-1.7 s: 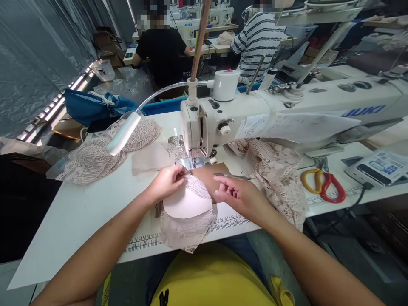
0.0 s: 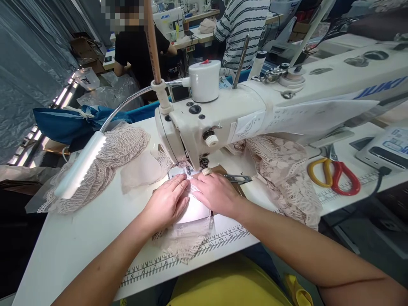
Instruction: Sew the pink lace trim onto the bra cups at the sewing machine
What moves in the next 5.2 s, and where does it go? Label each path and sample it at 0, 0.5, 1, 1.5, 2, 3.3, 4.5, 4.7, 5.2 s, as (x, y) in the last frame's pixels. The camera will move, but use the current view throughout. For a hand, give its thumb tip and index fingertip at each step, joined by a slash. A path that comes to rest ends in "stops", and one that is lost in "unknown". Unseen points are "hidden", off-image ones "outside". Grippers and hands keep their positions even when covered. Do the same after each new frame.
pink bra cup with lace: (190, 212) (184, 207) (177, 201) (179, 199) (177, 202) (172, 189) (169, 179) (169, 181) (166, 178)
left hand: (187, 197)/(189, 181) (182, 189)/(189, 176) (185, 191)/(191, 185) (182, 190)/(187, 183) (184, 194)/(194, 184) (184, 185)/(191, 179) (174, 185)/(170, 195) (170, 184)/(170, 193) (174, 206)/(180, 204)
right hand: (195, 191)/(194, 184) (192, 187)/(193, 182) (203, 182)/(195, 184) (201, 184)/(194, 185) (202, 178)/(193, 179) (199, 182)/(193, 184) (200, 187)/(189, 187) stops

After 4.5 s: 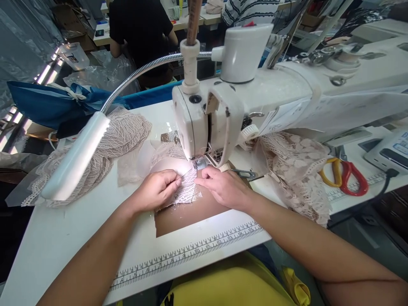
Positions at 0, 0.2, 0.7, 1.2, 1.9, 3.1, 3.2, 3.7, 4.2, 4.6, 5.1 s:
pink bra cup with lace: (175, 173) (175, 176) (172, 172) (171, 171) (173, 171) (171, 168) (170, 166) (169, 163) (165, 161) (163, 162) (170, 181)
left hand: (181, 180)/(176, 190) (178, 179)/(176, 188) (184, 203)/(189, 201) (191, 191)/(198, 179) (189, 193)/(197, 182) (192, 186)/(199, 177) (193, 185)/(198, 176) (191, 183)/(197, 174) (185, 177)/(194, 170) (185, 180)/(185, 170) (198, 195)/(199, 184)
right hand: (208, 183)/(196, 183) (209, 182)/(195, 183) (208, 182)/(194, 179) (213, 182)/(199, 179) (213, 187)/(201, 188) (210, 191)/(203, 193) (210, 191)/(204, 194) (211, 184)/(202, 183) (210, 177)/(198, 174) (211, 177)/(200, 174) (211, 180)/(205, 181)

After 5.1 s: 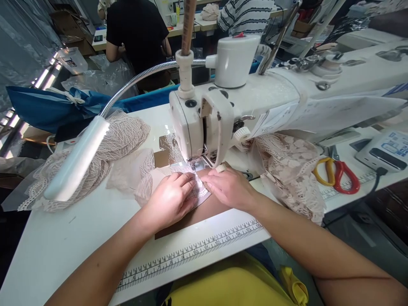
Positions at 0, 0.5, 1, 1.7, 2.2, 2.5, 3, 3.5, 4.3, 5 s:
pink bra cup with lace: (169, 183) (172, 180) (169, 177) (167, 173) (163, 167) (161, 167) (162, 168) (158, 165) (157, 183) (177, 219)
metal thread snips: (244, 176) (244, 176) (244, 176) (244, 176) (244, 176) (244, 176) (244, 176) (244, 176) (228, 175) (213, 184)
left hand: (196, 196)/(197, 185) (191, 195)/(192, 200) (189, 190)/(190, 190) (192, 190)/(194, 178) (191, 186)/(193, 174) (189, 184)/(196, 177) (187, 186)/(195, 181) (183, 178)/(194, 172) (172, 199)/(180, 201) (178, 191)/(173, 189)
right hand: (208, 181)/(203, 183) (208, 182)/(200, 182) (200, 191)/(205, 195) (202, 188)/(203, 191) (201, 185)/(199, 185) (201, 186)/(199, 184) (202, 185)/(201, 185) (202, 183)/(197, 178) (236, 176)/(227, 172) (208, 183)/(197, 175)

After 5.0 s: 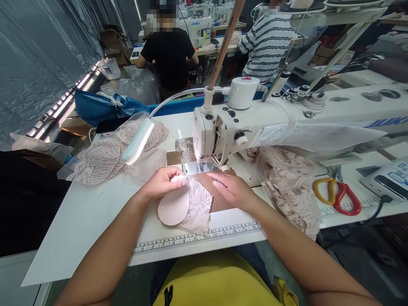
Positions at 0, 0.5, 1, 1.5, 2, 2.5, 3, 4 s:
pink bra cup with lace: (185, 206) (192, 219) (194, 220) (196, 218) (196, 217) (201, 218) (204, 216) (202, 210)
metal thread snips: (218, 180) (207, 187) (206, 189) (210, 190) (212, 190) (213, 188) (218, 183) (220, 178)
left hand: (189, 183)/(184, 182) (199, 193)/(198, 196) (203, 197)/(196, 202) (185, 194)/(183, 191) (179, 188)/(179, 186) (200, 190)/(196, 195) (201, 190)/(202, 191) (182, 192)/(177, 194)
right hand: (214, 181)/(205, 174) (204, 193)/(197, 185) (202, 191)/(200, 190) (205, 193)/(201, 193) (207, 192)/(204, 194) (207, 190)/(203, 194) (209, 182)/(210, 191) (216, 182)/(210, 183)

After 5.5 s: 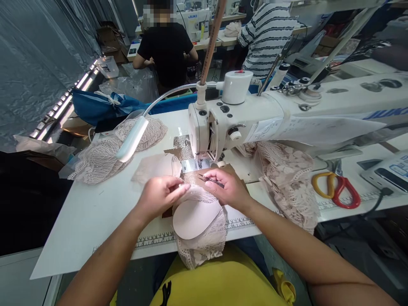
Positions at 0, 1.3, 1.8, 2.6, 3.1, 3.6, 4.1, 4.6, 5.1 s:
pink bra cup with lace: (198, 219) (209, 221) (210, 221) (216, 226) stops
pink bra cup with lace: (158, 169) (161, 216) (164, 213) (159, 210) (168, 210) (168, 210) (170, 210) (185, 200) (182, 182)
metal thread snips: (213, 180) (191, 175) (188, 181) (191, 191) (193, 178) (190, 176) (186, 182) (208, 173) (211, 178)
left hand: (188, 185)/(185, 189) (182, 186)/(181, 188) (183, 185)/(184, 188) (163, 191)/(163, 189) (179, 187)/(175, 188) (181, 185)/(185, 187) (183, 186)/(186, 189) (184, 180)/(178, 185) (189, 189)/(194, 182)
right hand: (205, 185)/(201, 181) (186, 179)/(183, 175) (186, 186)/(183, 182) (183, 191)/(193, 195) (183, 185)/(189, 187) (191, 178)/(184, 175) (186, 184)/(186, 184) (205, 177)/(209, 183) (207, 179)/(210, 183)

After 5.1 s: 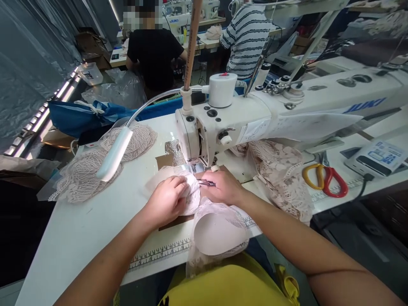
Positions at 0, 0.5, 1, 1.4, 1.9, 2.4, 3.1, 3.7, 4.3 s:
pink bra cup with lace: (219, 233) (219, 233) (219, 233) (219, 233) (219, 233) (219, 233) (219, 233) (210, 233) (155, 219)
pink bra cup with lace: (177, 191) (180, 188) (180, 187) (179, 187) (179, 186) (178, 185) (176, 181) (173, 176) (120, 235)
metal thread snips: (207, 183) (202, 185) (202, 188) (201, 190) (199, 188) (198, 188) (200, 189) (236, 218) (158, 188)
left hand: (184, 196)/(190, 188) (190, 188)/(194, 179) (192, 185)/(194, 178) (192, 186)/(195, 178) (193, 181)/(195, 173) (191, 184)/(194, 172) (190, 181)/(196, 175) (183, 180)/(188, 171) (119, 212)/(113, 218)
right hand: (202, 185)/(206, 188) (205, 186)/(200, 185) (204, 190)/(203, 186) (202, 193)/(200, 185) (201, 192)/(200, 183) (199, 190)/(196, 178) (199, 190)/(198, 182) (229, 228)/(235, 224) (149, 193)/(156, 199)

